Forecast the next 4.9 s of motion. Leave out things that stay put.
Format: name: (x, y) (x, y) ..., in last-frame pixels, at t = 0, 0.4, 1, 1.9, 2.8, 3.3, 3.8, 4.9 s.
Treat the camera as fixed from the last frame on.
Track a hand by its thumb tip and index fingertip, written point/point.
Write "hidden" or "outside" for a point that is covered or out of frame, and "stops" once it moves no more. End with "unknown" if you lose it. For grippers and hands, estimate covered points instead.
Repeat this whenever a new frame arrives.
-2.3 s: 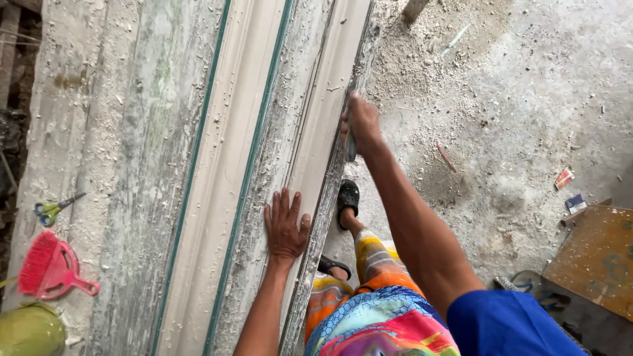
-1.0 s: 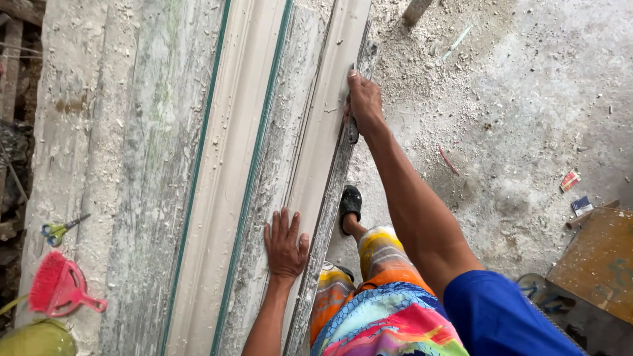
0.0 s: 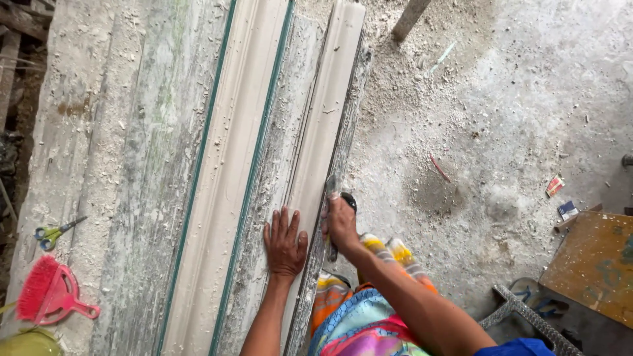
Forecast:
small metal scraper: (331, 213) (344, 136) (329, 190) (333, 56) (326, 22) (323, 31) (319, 64) (309, 92)
left hand: (303, 232)/(296, 210) (303, 232)/(297, 211) (301, 234)/(296, 213) (295, 187)/(275, 190) (297, 185)/(275, 189) (294, 184)/(273, 191) (299, 249)/(319, 279) (291, 258)/(309, 272)
right hand: (337, 195)/(327, 204) (343, 110)/(338, 128) (328, 173)/(318, 182) (317, 79)/(308, 83) (320, 36)/(326, 28) (321, 56)/(311, 57) (326, 74)/(317, 80) (312, 104)/(309, 103)

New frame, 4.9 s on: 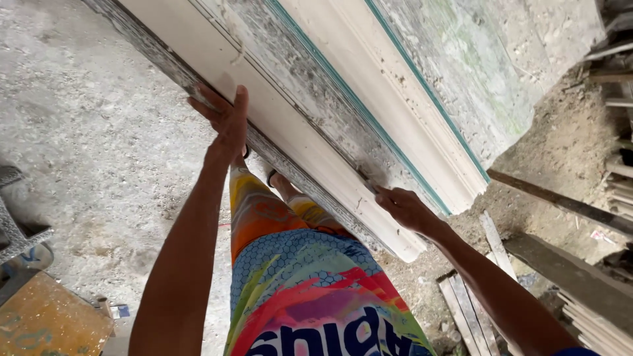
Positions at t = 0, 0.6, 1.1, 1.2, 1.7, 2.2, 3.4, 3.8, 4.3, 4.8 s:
small metal scraper: (388, 199) (303, 105) (368, 179) (333, 143) (236, 40) (337, 148) (231, 10) outside outside (207, 4)
left hand: (242, 89)/(202, 86) (246, 90)/(202, 89) (245, 91)/(201, 91) (247, 94)/(202, 92) (239, 97)/(205, 93) outside outside outside outside outside
right hand: (379, 198)/(376, 189) (261, 77)/(266, 81) (359, 179)/(355, 166) (317, 139)/(315, 131) outside/(202, 26) (323, 127)/(325, 145) (239, 28)/(248, 19) outside outside outside/(192, 4)

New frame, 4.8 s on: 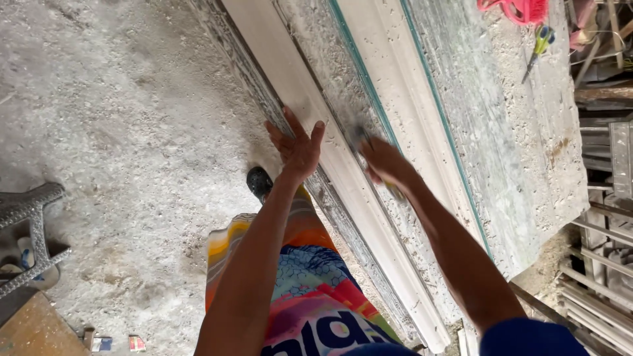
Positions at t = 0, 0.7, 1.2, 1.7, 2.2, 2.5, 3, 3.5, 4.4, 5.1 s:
small metal scraper: (377, 163) (328, 72) (389, 196) (324, 66) (397, 207) (356, 125) (339, 90) outside outside (316, 40)
left hand: (321, 124)/(282, 110) (320, 125)/(282, 112) (296, 106)/(261, 82) (285, 49)/(223, 12) (286, 43)/(223, 11) (281, 39)/(223, 10) outside outside outside outside
right hand: (360, 145)/(359, 155) (312, 48)/(314, 66) (378, 195)/(383, 187) (313, 51)/(316, 63) (384, 190)/(381, 197) (345, 114)/(346, 128) (324, 93)/(328, 80) outside outside (296, 22)/(303, 41)

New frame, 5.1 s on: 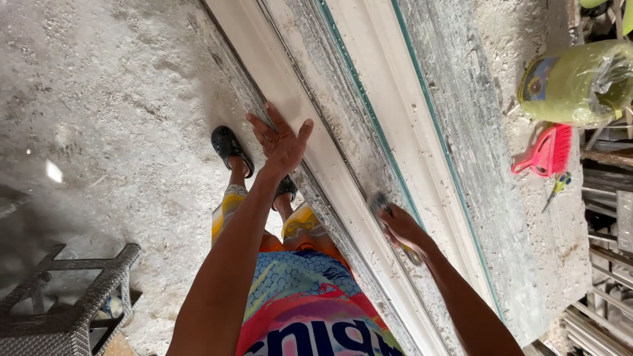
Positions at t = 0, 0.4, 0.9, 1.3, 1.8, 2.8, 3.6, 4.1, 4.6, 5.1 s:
small metal scraper: (395, 227) (317, 84) (399, 252) (324, 102) (392, 235) (343, 143) (356, 165) outside (339, 154) (285, 42)
left hand: (312, 125)/(266, 108) (304, 120)/(261, 104) (304, 120)/(263, 106) (300, 120)/(260, 107) (250, 33)/(198, 14) (253, 26)/(204, 13) (248, 17)/(208, 14) (244, 21)/(204, 18) (242, 22)/(201, 20) (238, 17)/(202, 18)
right hand: (380, 214)/(382, 221) (300, 65)/(308, 71) (388, 250)/(387, 231) (315, 104)/(311, 86) (379, 228)/(376, 208) (331, 133)/(338, 139) (340, 152)/(344, 157) outside (337, 156)/(329, 133) (269, 23)/outside

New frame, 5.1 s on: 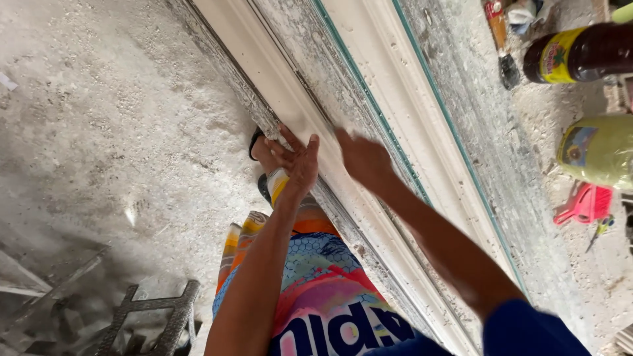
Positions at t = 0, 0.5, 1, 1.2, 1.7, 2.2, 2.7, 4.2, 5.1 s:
small metal scraper: (354, 150) (300, 60) (389, 203) (366, 171) outside (326, 104) outside outside outside
left hand: (315, 135)/(279, 128) (317, 138)/(281, 130) (230, 39)/(191, 30) outside outside outside outside outside outside
right hand: (341, 137)/(332, 116) (292, 60)/(291, 52) (376, 199)/(372, 178) (354, 168)/(350, 145) outside (315, 98)/(312, 80) outside outside outside

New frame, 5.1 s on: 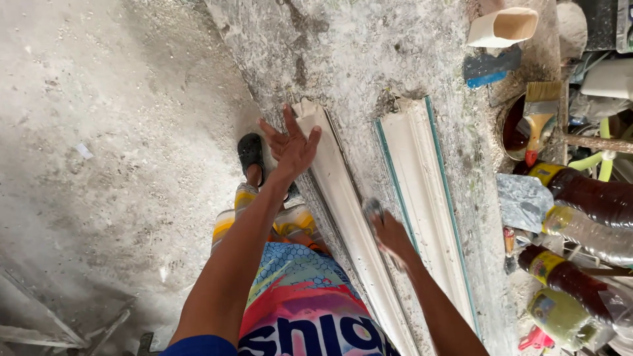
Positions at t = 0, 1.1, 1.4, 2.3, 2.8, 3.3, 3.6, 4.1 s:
small metal scraper: (384, 229) (357, 149) (394, 250) (364, 185) (377, 154) (374, 183) (351, 122) (388, 172)
right hand: (373, 217)/(374, 226) (340, 133)/(345, 137) (387, 243)/(391, 243) (360, 183)/(348, 159) (370, 156)/(376, 128) (362, 184)/(361, 165) (342, 120)/(341, 104) (375, 171)/(377, 154)

